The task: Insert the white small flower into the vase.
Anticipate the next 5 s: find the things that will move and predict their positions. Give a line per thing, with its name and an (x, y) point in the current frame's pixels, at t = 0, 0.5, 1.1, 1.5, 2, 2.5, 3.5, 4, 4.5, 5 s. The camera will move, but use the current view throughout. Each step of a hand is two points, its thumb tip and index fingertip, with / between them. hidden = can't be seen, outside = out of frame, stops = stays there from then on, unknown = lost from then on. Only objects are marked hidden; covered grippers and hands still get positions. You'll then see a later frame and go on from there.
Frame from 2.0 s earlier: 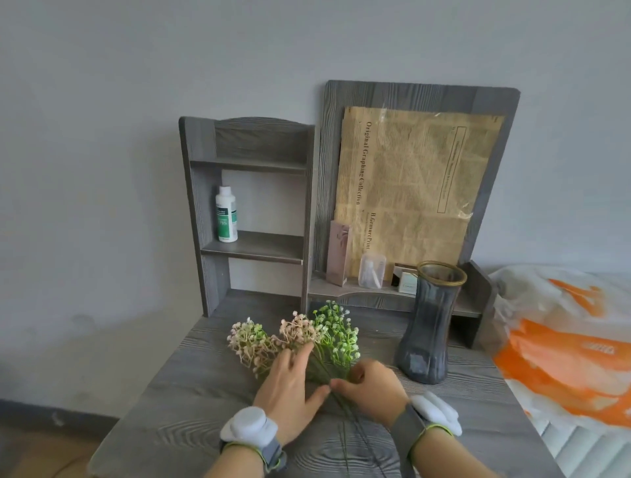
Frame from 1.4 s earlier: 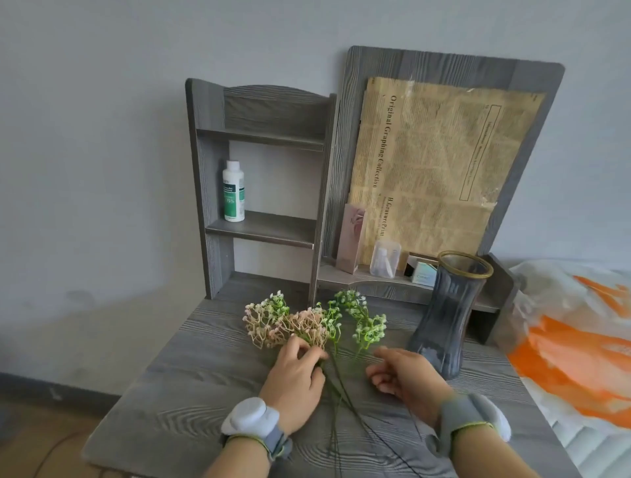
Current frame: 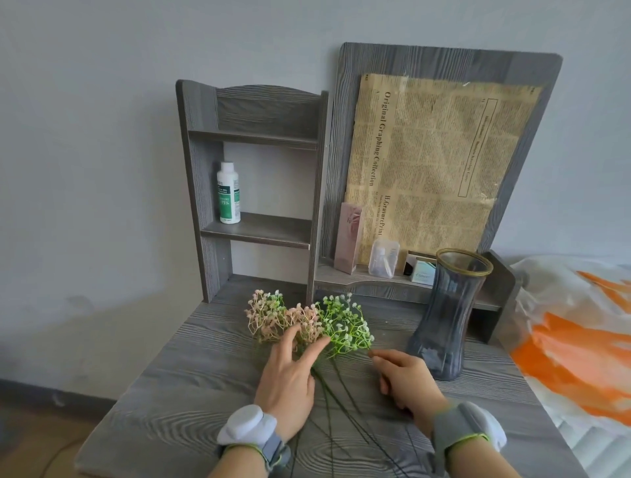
white small flower sprig: (351, 338) (347, 338) (350, 346) (357, 342) (348, 344) (345, 330) (341, 328) (347, 328) (364, 285) (351, 269)
left hand: (305, 371)/(328, 331) (325, 370)/(337, 341) (322, 363)/(326, 335) (321, 366)/(334, 332) (322, 367)/(329, 337) (322, 365)/(323, 330) (324, 365)/(320, 337) (320, 364)/(320, 336) (312, 357)/(320, 338) (319, 349)/(333, 341)
right hand: (374, 356)/(366, 354) (365, 384)/(354, 380) (398, 397)/(394, 405) (375, 381)/(370, 369) (391, 394)/(380, 388) (379, 367)/(368, 346) (354, 346)/(352, 347) (370, 350)/(365, 347) (389, 321)/(390, 329) (384, 300)/(383, 305)

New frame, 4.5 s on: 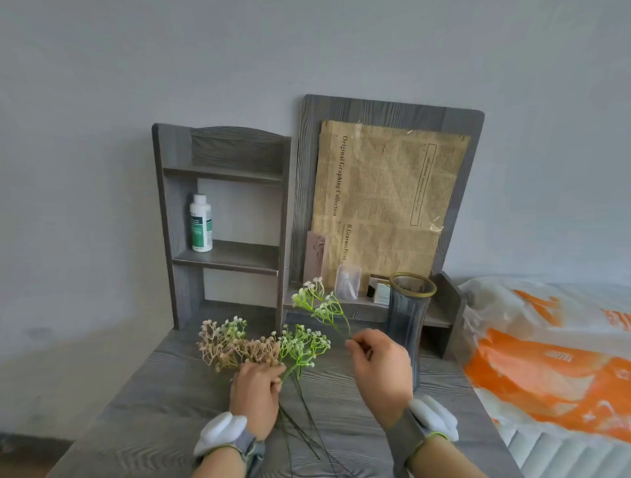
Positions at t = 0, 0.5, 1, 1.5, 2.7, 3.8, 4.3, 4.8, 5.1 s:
white small flower sprig: (324, 309) (311, 295) (380, 226) (407, 237) (457, 111) (382, 260) (362, 264) stops
gray glass vase with gold rim: (405, 330) (405, 330) (405, 330) (406, 333) (385, 367) (383, 365) (383, 367) (389, 363) (386, 359)
left hand: (279, 380)/(287, 361) (286, 371)/(299, 362) (343, 363)/(345, 332) (420, 364)/(394, 323) (397, 407)/(375, 361) (397, 405)/(376, 360) (397, 406)/(376, 361) (405, 399)/(380, 360) (368, 403)/(358, 340)
right hand: (348, 341)/(349, 349) (342, 322)/(341, 327) (380, 267)/(377, 267) (406, 274)/(404, 275) (435, 164)/(429, 168) (399, 271)/(400, 272) (377, 289)/(383, 305) (377, 292)/(379, 291) (392, 264)/(394, 259)

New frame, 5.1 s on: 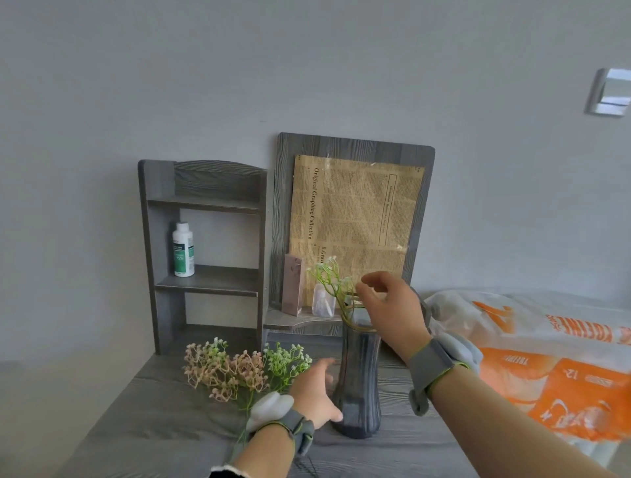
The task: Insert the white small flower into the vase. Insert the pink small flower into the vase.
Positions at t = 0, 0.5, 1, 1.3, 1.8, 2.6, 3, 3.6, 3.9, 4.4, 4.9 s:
pink small flower sprig: (248, 371) (248, 371) (248, 371) (247, 370) (252, 352) (246, 368) (238, 363) (232, 335) (247, 310) (290, 269) (416, 172)
left hand: (344, 413)/(334, 354) (220, 380)/(239, 380) (228, 410)/(237, 395) (245, 410)/(245, 391) (262, 415)/(248, 367) (259, 422)/(250, 373) (261, 427)/(244, 373) (261, 423)/(248, 363) (262, 416)/(248, 370) (257, 382)/(263, 362) (321, 382)/(320, 350)
right hand: (358, 282)/(361, 277) (281, 312)/(278, 315) (238, 414)/(249, 412) (259, 412)/(258, 408) (278, 377)/(268, 373) (279, 399)/(269, 398) (273, 389)/(274, 388) (267, 361)/(266, 362) (278, 346)/(277, 345) (293, 311)/(304, 321) (386, 226)/(380, 230)

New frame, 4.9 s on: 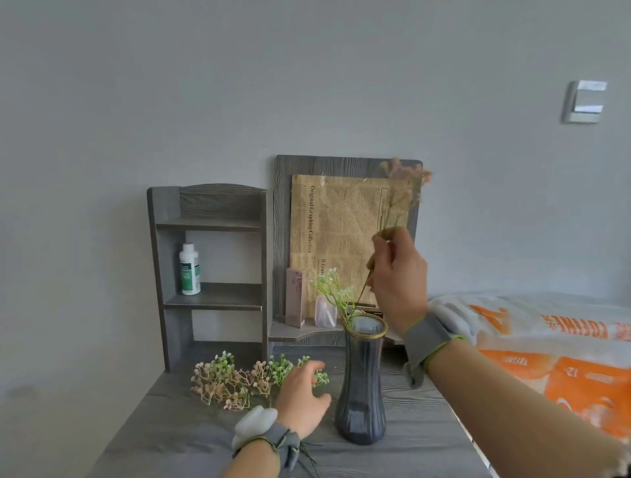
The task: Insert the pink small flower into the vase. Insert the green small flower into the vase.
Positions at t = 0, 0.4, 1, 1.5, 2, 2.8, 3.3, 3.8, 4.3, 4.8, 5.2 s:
white small flower sprig: (336, 295) (336, 295) (336, 295) (354, 284) stops
pink small flower sprig: (401, 187) (415, 192) (394, 266) (386, 282) (393, 285) (385, 284) stops
left hand: (326, 390)/(324, 359) (375, 384)/(350, 337) (386, 364)/(357, 328) (361, 298)/(346, 288) (369, 299)/(365, 302) (352, 304)/(355, 312) (338, 308)/(341, 309) (311, 318)/(322, 318) (252, 353)/(262, 351) (247, 399)/(258, 396) (280, 429)/(264, 430)
right hand: (377, 238)/(371, 242) (395, 238)/(390, 235) (371, 300)/(374, 306) (370, 289)/(380, 291) (388, 299)/(384, 305) (385, 302)/(380, 308) (393, 301)/(395, 303) (363, 304)/(360, 316) (299, 338)/(297, 350) (296, 401)/(275, 400) (291, 419)/(301, 414)

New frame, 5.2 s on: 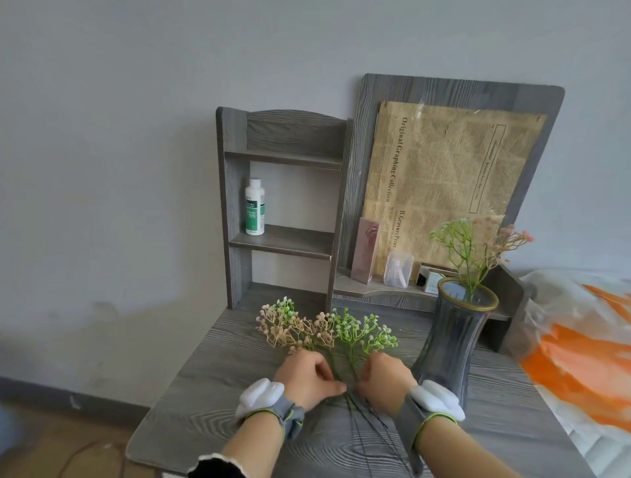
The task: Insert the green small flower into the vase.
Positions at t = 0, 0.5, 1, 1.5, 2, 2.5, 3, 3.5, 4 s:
green small flower sprig: (365, 335) (351, 317) (343, 321) (342, 320) (354, 317) (379, 295) (389, 219) (523, 45) (468, 227)
left hand: (347, 386)/(330, 384) (327, 357)/(320, 362) (323, 369)/(332, 347) (350, 396)/(333, 343) (351, 398)/(328, 327) (349, 397)/(326, 325) (347, 393)/(333, 328) (373, 346)/(359, 307) (394, 339)/(385, 304)
right hand: (357, 378)/(366, 373) (366, 373)/(372, 383) (346, 381)/(362, 384) (364, 377)/(370, 379) (375, 371)/(377, 376) (383, 356)/(391, 363) (397, 283)/(392, 295) (499, 141)/(486, 147) (463, 267)/(463, 277)

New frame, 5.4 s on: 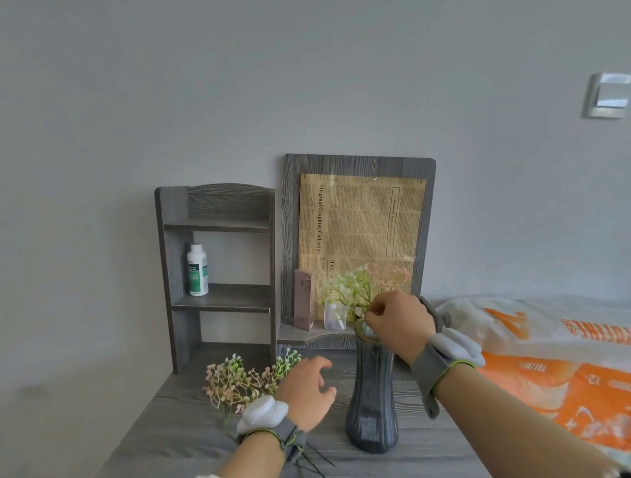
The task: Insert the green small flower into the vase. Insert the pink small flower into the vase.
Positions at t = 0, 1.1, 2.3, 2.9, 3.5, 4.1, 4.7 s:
pink and green flower sprigs: (228, 381) (228, 381) (228, 381) (228, 381) (242, 372) (231, 363) (223, 354)
left hand: (337, 383)/(337, 356) (223, 408)/(242, 408) (217, 426)/(222, 411) (220, 420)/(224, 414) (241, 407)/(242, 409) (252, 390)/(253, 388) (247, 374)/(247, 374)
right hand: (372, 311)/(365, 317) (304, 338)/(312, 352) (271, 412)/(274, 413) (268, 425)/(267, 413) (263, 401)/(255, 399) (255, 402)/(251, 407) (255, 384)/(245, 390)

